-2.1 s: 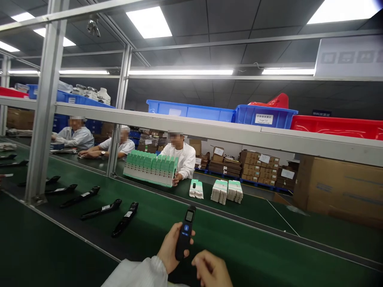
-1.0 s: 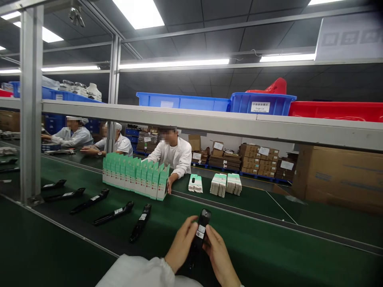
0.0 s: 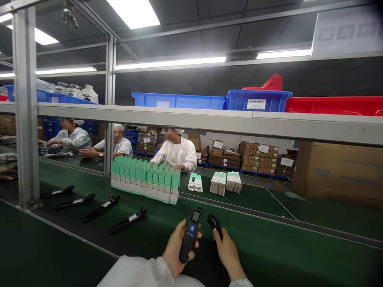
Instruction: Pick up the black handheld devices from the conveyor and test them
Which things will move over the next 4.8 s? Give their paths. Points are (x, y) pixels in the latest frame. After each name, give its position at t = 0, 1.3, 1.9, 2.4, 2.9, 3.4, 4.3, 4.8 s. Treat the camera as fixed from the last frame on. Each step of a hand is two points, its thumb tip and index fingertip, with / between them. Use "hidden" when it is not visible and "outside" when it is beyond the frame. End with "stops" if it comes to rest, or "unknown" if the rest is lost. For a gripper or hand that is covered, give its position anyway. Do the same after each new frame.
black handheld device: (216, 230) (251, 258) stops
black handheld device: (190, 235) (199, 244) (207, 236) (280, 266) stops
black handheld device: (128, 221) (173, 219) (192, 226) (199, 236) (198, 237) (206, 234) (278, 263) (278, 263)
black handheld device: (102, 208) (102, 208) (102, 208) (102, 208) (153, 216) (185, 233) (198, 237) (200, 248)
black handheld device: (75, 203) (75, 203) (75, 203) (75, 203) (75, 203) (75, 203) (75, 203) (173, 219)
left hand: (188, 219)/(197, 226) (169, 225)/(172, 222) (194, 224)/(195, 225) (190, 222)/(190, 217) (150, 227)/(152, 217) (184, 219)/(192, 224) (162, 222)/(160, 206) (170, 224)/(173, 221)
right hand: (213, 228)/(215, 232) (207, 224)/(198, 229) (208, 230)/(208, 222) (206, 224)/(201, 223) (206, 225)/(199, 224) (202, 237)/(203, 235) (206, 224)/(200, 225) (204, 226)/(198, 235)

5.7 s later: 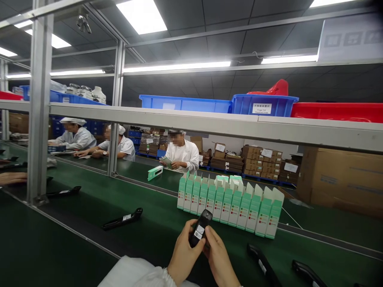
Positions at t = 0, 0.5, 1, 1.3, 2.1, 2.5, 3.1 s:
black handheld device: (217, 244) (240, 260) stops
black handheld device: (200, 230) (201, 251) (199, 241) (203, 237) (230, 254) stops
black handheld device: (123, 219) (123, 219) (123, 219) (123, 219) (187, 236) (197, 228) (200, 241)
left hand: (203, 236)/(199, 223) (178, 217)/(183, 224) (187, 226)/(188, 229) (160, 230)/(163, 214) (185, 218)/(196, 225) (202, 235)/(197, 220) (178, 218)/(184, 224)
right hand: (207, 226)/(199, 225) (204, 230)/(197, 237) (204, 253)/(204, 236) (200, 240)/(203, 225) (204, 228)/(198, 229) (209, 223)/(199, 224) (207, 226)/(200, 228)

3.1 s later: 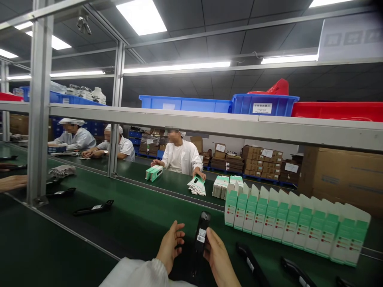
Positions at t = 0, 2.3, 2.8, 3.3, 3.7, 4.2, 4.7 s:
black handheld device: (200, 242) (231, 248) stops
black handheld device: (94, 208) (94, 208) (134, 226) (170, 220) (184, 233) (199, 224) (207, 239)
left hand: (179, 218)/(185, 225) (193, 242)/(194, 247) (135, 231)/(140, 216) (176, 221)/(178, 219) (181, 216)/(194, 225) (202, 234)/(197, 219) (177, 220)/(182, 226)

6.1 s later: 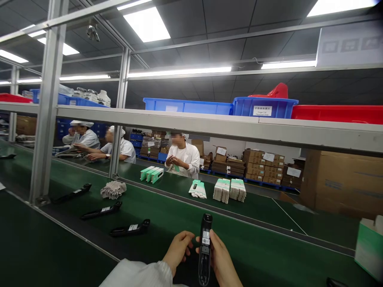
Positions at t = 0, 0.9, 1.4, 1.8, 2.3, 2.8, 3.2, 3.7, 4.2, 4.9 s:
black handheld device: (205, 249) (293, 270) stops
black handheld device: (130, 229) (153, 234) (185, 233) (194, 234) (204, 235) (204, 242) (204, 247) (214, 239) (230, 252) (230, 252)
black handheld device: (102, 210) (102, 210) (102, 210) (102, 210) (102, 210) (155, 225) (184, 234) (197, 233) (205, 236) (223, 249)
left hand: (194, 235)/(195, 240) (147, 242)/(157, 228) (185, 218)/(192, 226) (194, 224)/(199, 225) (202, 229)/(203, 222) (143, 232)/(151, 226) (182, 221)/(188, 230) (195, 227)/(198, 230) (201, 228)/(201, 225) (193, 224)/(196, 237)
right hand: (211, 229)/(201, 234) (201, 239)/(201, 234) (208, 229)/(207, 227) (210, 227)/(204, 227) (212, 225)/(203, 225) (212, 227)/(202, 229) (211, 226)/(201, 231) (215, 243)/(216, 232) (208, 228)/(201, 227) (228, 223)/(217, 234)

